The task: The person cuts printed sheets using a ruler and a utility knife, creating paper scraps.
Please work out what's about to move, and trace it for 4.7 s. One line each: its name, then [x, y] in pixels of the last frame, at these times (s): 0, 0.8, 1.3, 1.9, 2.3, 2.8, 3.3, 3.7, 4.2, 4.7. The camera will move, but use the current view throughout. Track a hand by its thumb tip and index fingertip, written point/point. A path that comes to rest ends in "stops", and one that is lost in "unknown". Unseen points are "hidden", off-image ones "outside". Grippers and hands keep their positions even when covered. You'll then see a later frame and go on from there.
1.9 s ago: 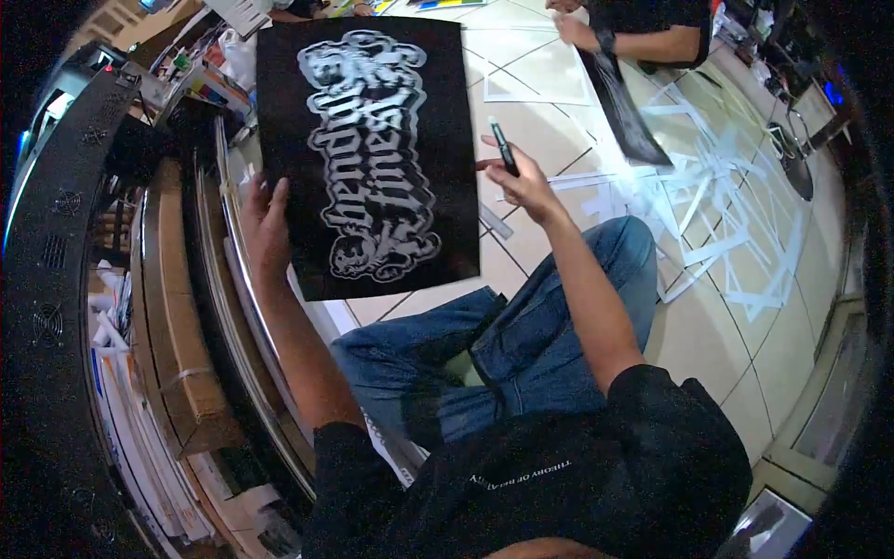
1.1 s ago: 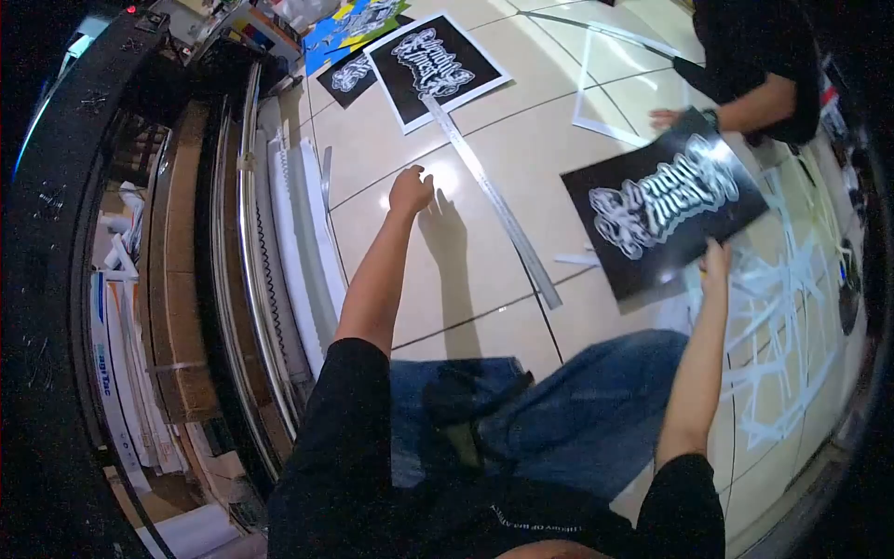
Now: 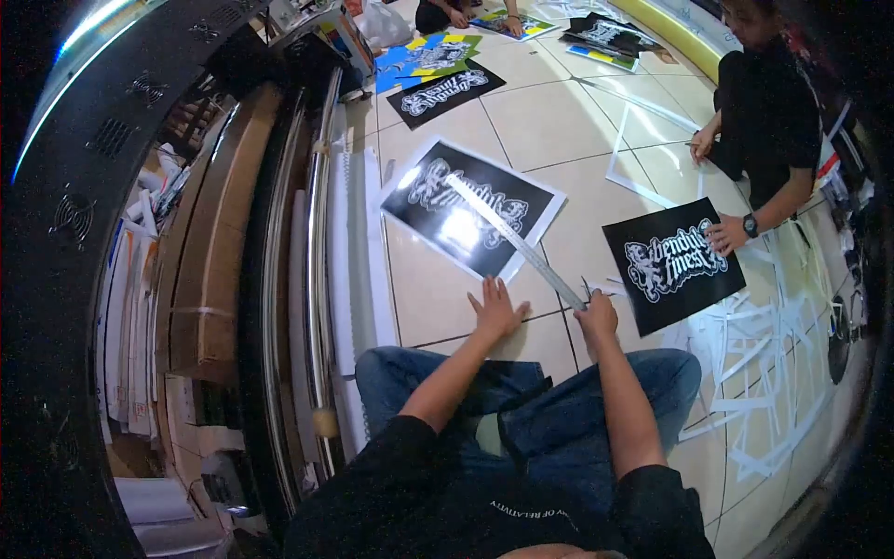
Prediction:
black poster with white border: [472, 208] [437, 282] [429, 282] [425, 293] stops
long steel ruler: [517, 240] [527, 277] [497, 248] [487, 235] [489, 238] [488, 235] [498, 247] [495, 251] stops
black utility knife: [588, 291] [563, 305] [538, 309] [537, 314] [530, 313] [533, 302] [537, 303] stops
left hand: [527, 305]/[501, 281] [512, 300]/[487, 275] [487, 304]/[464, 274] [490, 263]/[477, 234] stops
right hand: [573, 316]/[592, 300] [559, 319]/[564, 316] [532, 322]/[545, 317] [528, 321]/[543, 324] [518, 321]/[531, 327] [520, 312]/[533, 317] [520, 313]/[536, 319] [521, 314]/[536, 318] stops

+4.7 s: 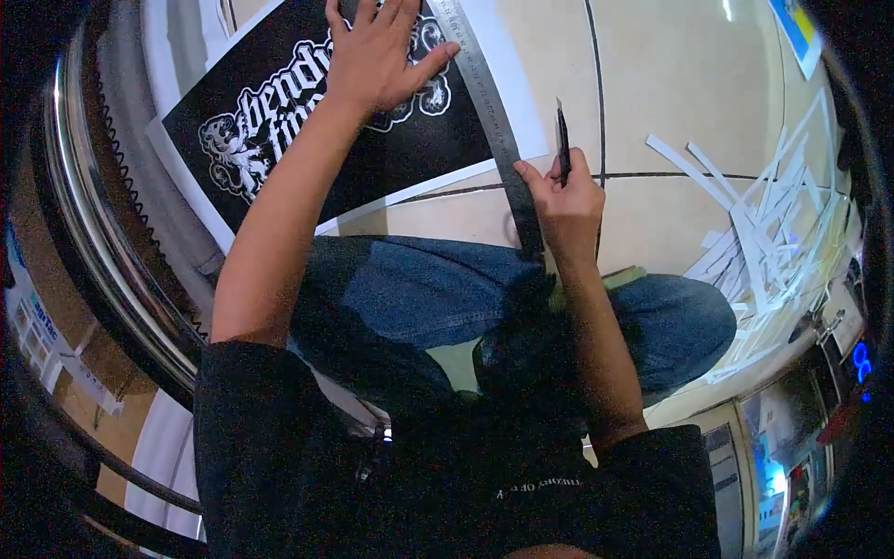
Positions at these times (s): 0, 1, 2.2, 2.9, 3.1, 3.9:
long steel ruler: [483, 92] [448, 15] [479, 66] [464, 76] stops
black utility knife: [563, 144] [563, 144] [560, 143] outside outside outside
right hand: [518, 164]/[554, 175] [519, 165]/[556, 175] [541, 163]/[564, 144] outside outside outside

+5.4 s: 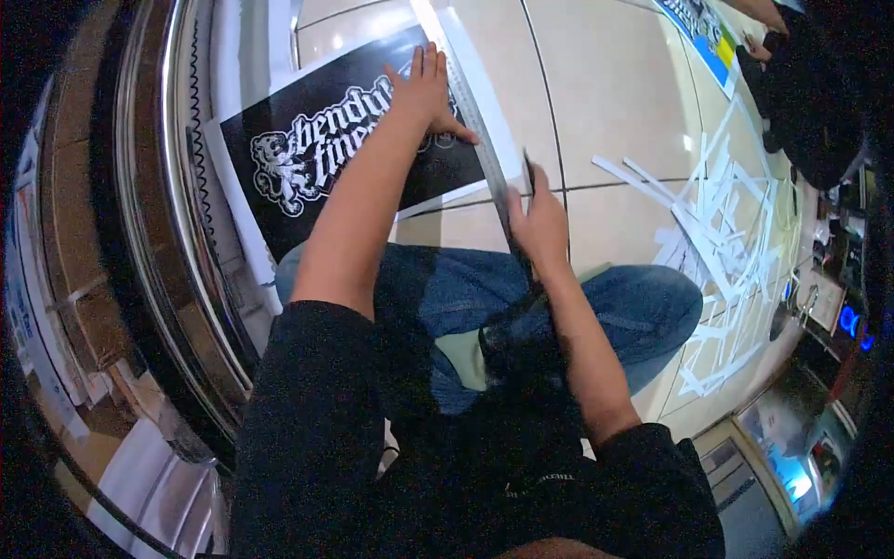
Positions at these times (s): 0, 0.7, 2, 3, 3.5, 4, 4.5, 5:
black poster with white border: [352, 140] [352, 140] [351, 135] [400, 90] [388, 94] [379, 104] stops
long steel ruler: [475, 129] [475, 129] [470, 101] [530, 86] [464, 82] [468, 100] [474, 109] [475, 116]
black utility knife: [529, 172] [535, 119] [538, 184] [556, 196] [511, 190] [517, 189] stops
white paper strip: [485, 95] [487, 92] [667, 134] stops
left hand: [468, 144]/[437, 53] [468, 143]/[435, 51] [451, 98]/[379, 83] [409, 186]/[427, 101] [425, 128]/[409, 91] [460, 105]/[443, 56] unknown
right hand: [509, 194]/[532, 164] [510, 140]/[538, 115] [508, 207]/[541, 195] [542, 204]/[551, 192] [506, 202]/[515, 192] [503, 199]/[519, 202] stops

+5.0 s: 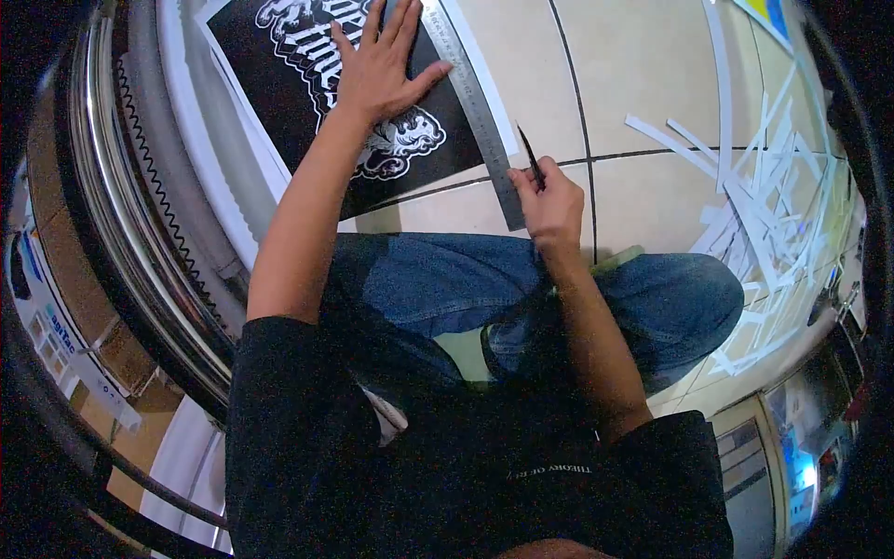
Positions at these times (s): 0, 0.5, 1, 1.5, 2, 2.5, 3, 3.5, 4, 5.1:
long steel ruler: [462, 73] [460, 68] [459, 69] [460, 70] [460, 71] [450, 52] [442, 31] stops

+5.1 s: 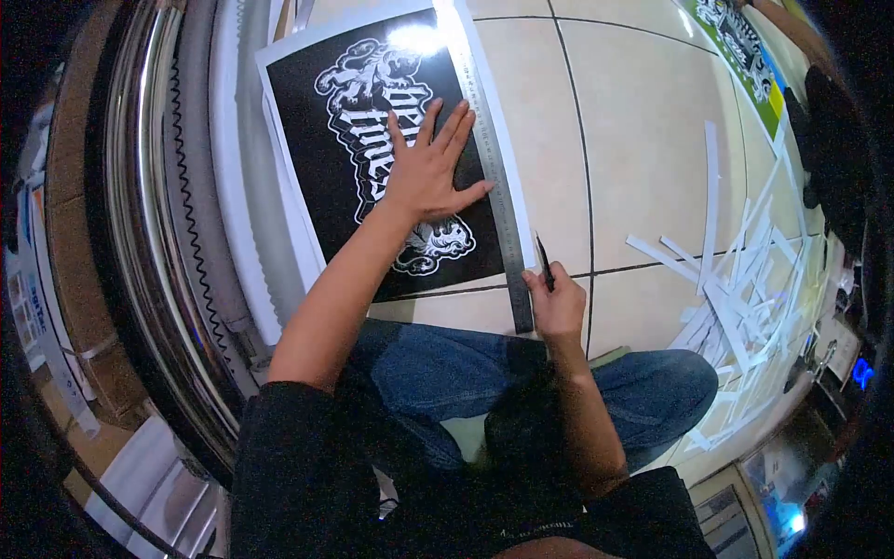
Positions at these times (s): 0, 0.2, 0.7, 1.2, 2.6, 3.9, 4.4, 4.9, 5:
black poster with white border: [391, 151] [391, 151] [391, 151] [391, 151] [391, 151] [391, 151] [387, 171] [397, 174] [400, 176]
long steel ruler: [485, 140] [487, 150] [487, 150] [487, 150] [487, 150] [487, 150] [489, 136] [490, 119] [493, 120]
black utility knife: [545, 263] [543, 263] [544, 258] [497, 87] [492, 115] [566, 235] [623, 248] [571, 243] [573, 242]
long narrow white paper strip: hidden hidden hidden hidden hidden [494, 158] [529, 186] [537, 190] [528, 211]
left hand: [489, 185]/[469, 112] [492, 221]/[470, 113] [495, 231]/[467, 111] [491, 227]/[467, 112] [485, 214]/[467, 109] [492, 230]/[464, 112] [492, 199]/[468, 129] [502, 190]/[477, 127] [503, 196]/[479, 128]
right hand: [526, 271]/[545, 283] [528, 274]/[544, 282] [541, 264]/[548, 256] [503, 118]/[512, 86] [490, 142]/[505, 113] [530, 259]/[573, 228] [590, 268]/[627, 236] [543, 270]/[574, 245] [547, 270]/[572, 247]

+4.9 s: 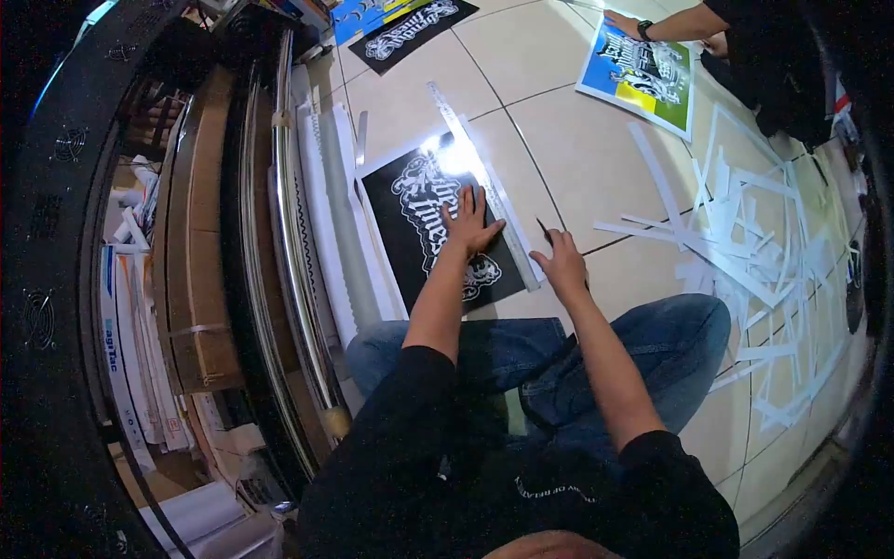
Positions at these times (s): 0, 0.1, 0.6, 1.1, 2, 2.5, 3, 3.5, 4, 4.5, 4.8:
black poster with white border: [440, 231] [442, 231] [444, 253] stops
long steel ruler: [483, 182] [485, 182] [486, 208] [483, 199] [484, 204] [480, 192] stops
black utility knife: [546, 235] [549, 235] [540, 238] [545, 233] [535, 231] [526, 239] [527, 239] [528, 238] [527, 238] [524, 234] [521, 200]
long narrow white paper strip: [503, 200] [502, 213] stops
left hand: [501, 220]/[478, 188] [502, 223]/[479, 189] [505, 243]/[477, 204] [484, 216]/[457, 171] [484, 212]/[460, 164] [479, 199]/[457, 164] [478, 197]/[457, 164] [476, 195]/[457, 164] [476, 196]/[457, 162] [480, 202]/[454, 154] [477, 201]/[453, 152]
right hand: [533, 256]/[550, 236] [537, 257]/[551, 239] [525, 261]/[549, 243] [536, 255]/[552, 245] [524, 248]/[536, 241] [508, 257]/[530, 244] [510, 258]/[531, 246] [508, 258]/[531, 245] [509, 256]/[530, 245] [511, 257]/[531, 241] [520, 212]/[528, 199]

